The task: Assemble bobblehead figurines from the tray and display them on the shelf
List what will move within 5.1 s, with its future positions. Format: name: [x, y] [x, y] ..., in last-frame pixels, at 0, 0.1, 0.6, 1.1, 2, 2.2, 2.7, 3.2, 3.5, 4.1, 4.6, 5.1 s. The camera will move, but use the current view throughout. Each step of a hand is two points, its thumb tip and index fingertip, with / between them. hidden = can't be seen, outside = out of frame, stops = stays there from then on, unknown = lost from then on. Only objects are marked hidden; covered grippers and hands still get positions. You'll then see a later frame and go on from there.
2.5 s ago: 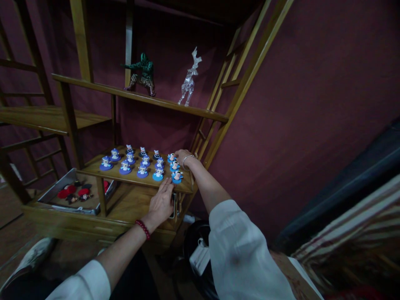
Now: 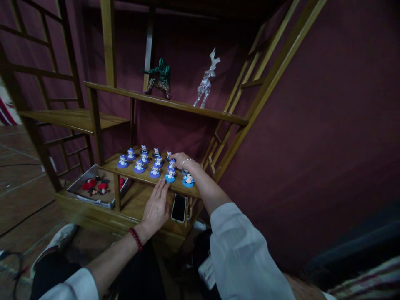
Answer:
left hand: [164, 201]/[171, 184] [164, 201]/[171, 183] [164, 200]/[172, 184] [163, 201]/[172, 184] [162, 202]/[172, 185] [162, 201]/[172, 185] [161, 201]/[171, 185] [162, 201]/[171, 185] [161, 200]/[170, 184] [147, 199]/[156, 185] [142, 200]/[153, 184] [143, 194]/[153, 182]
right hand: [173, 166]/[169, 160] [173, 166]/[169, 161] [173, 166]/[169, 161] [173, 166]/[169, 161] [169, 173]/[166, 166] [170, 176]/[166, 171] [170, 176]/[167, 173] [170, 176]/[167, 173] [171, 165]/[167, 161] [164, 160]/[160, 156] [165, 156]/[161, 152] [158, 158]/[157, 155]

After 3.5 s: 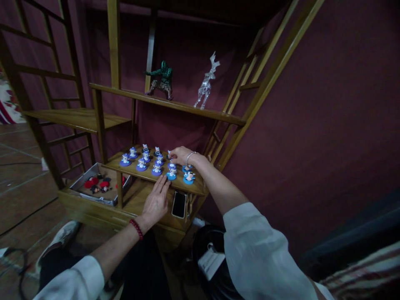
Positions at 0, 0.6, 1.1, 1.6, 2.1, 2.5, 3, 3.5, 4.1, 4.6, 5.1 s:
left hand: [163, 197]/[172, 182] [150, 196]/[158, 182] [145, 196]/[155, 181] [146, 191]/[156, 180] [144, 190]/[155, 184] [146, 189]/[155, 185] [145, 191]/[154, 188] [146, 191]/[154, 190] stops
right hand: [172, 163]/[169, 159] [165, 159]/[161, 155] [166, 155]/[162, 150] [159, 157]/[158, 154] [158, 151]/[156, 148] stops

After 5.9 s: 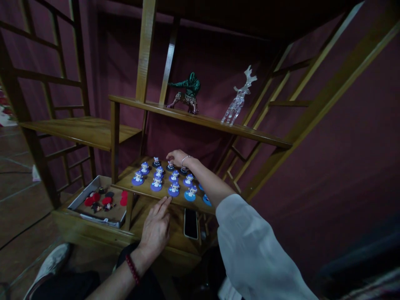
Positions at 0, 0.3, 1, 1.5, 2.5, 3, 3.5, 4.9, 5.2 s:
left hand: [165, 220]/[172, 222] [165, 222]/[171, 223] [162, 220]/[170, 218] [163, 219]/[173, 214] [165, 220]/[175, 214] [166, 219]/[175, 216] [166, 216]/[176, 207] [167, 222]/[172, 219] [162, 221]/[171, 217]
right hand: [171, 163]/[166, 160] [170, 166]/[165, 163] [162, 160]/[159, 156] [156, 162]/[156, 158] [159, 163]/[156, 161] [160, 164]/[155, 160] [161, 153]/[157, 151] unknown

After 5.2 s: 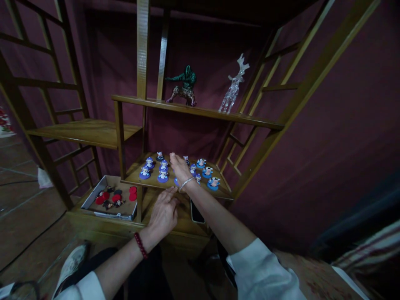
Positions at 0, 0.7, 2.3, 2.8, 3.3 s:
right hand: [172, 153]/[167, 153] [165, 170]/[169, 164] [170, 160]/[169, 159] [170, 160]/[167, 160] [168, 160]/[164, 160]

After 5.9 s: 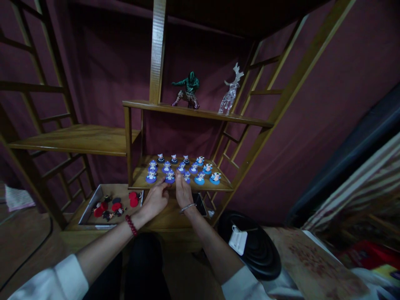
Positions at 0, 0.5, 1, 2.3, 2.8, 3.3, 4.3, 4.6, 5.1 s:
left hand: [166, 192]/[174, 187] [166, 201]/[172, 196] [166, 200]/[171, 194] [152, 199]/[159, 193] [150, 201]/[156, 197] [149, 201]/[156, 200] stops
right hand: [180, 175]/[176, 169] [178, 174]/[175, 169] [178, 174]/[174, 169] [162, 161]/[157, 156] [154, 165]/[148, 160] [153, 166]/[148, 162] [148, 164]/[145, 162] [149, 174]/[145, 170] [150, 174]/[145, 173]

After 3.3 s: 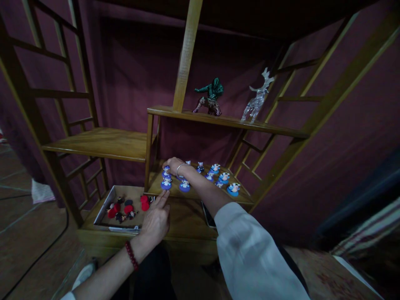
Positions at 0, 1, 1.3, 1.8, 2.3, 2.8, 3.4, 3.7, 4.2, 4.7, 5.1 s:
left hand: [164, 211]/[171, 210] [164, 212]/[172, 209] [166, 211]/[171, 210] [165, 211]/[170, 210] [166, 211]/[169, 208] [164, 213]/[169, 208] [163, 216]/[170, 208] [158, 225]/[165, 215] [137, 239]/[144, 231] [110, 237]/[121, 229] [98, 227]/[106, 224]
right hand: [168, 173]/[163, 168] [165, 171]/[161, 169] [164, 182]/[160, 177] [166, 182]/[161, 180] [166, 182]/[161, 180] [165, 182]/[160, 180] [160, 188]/[158, 186] [153, 203]/[150, 205] [139, 220]/[135, 221] [121, 224]/[116, 221] [120, 219]/[117, 218]

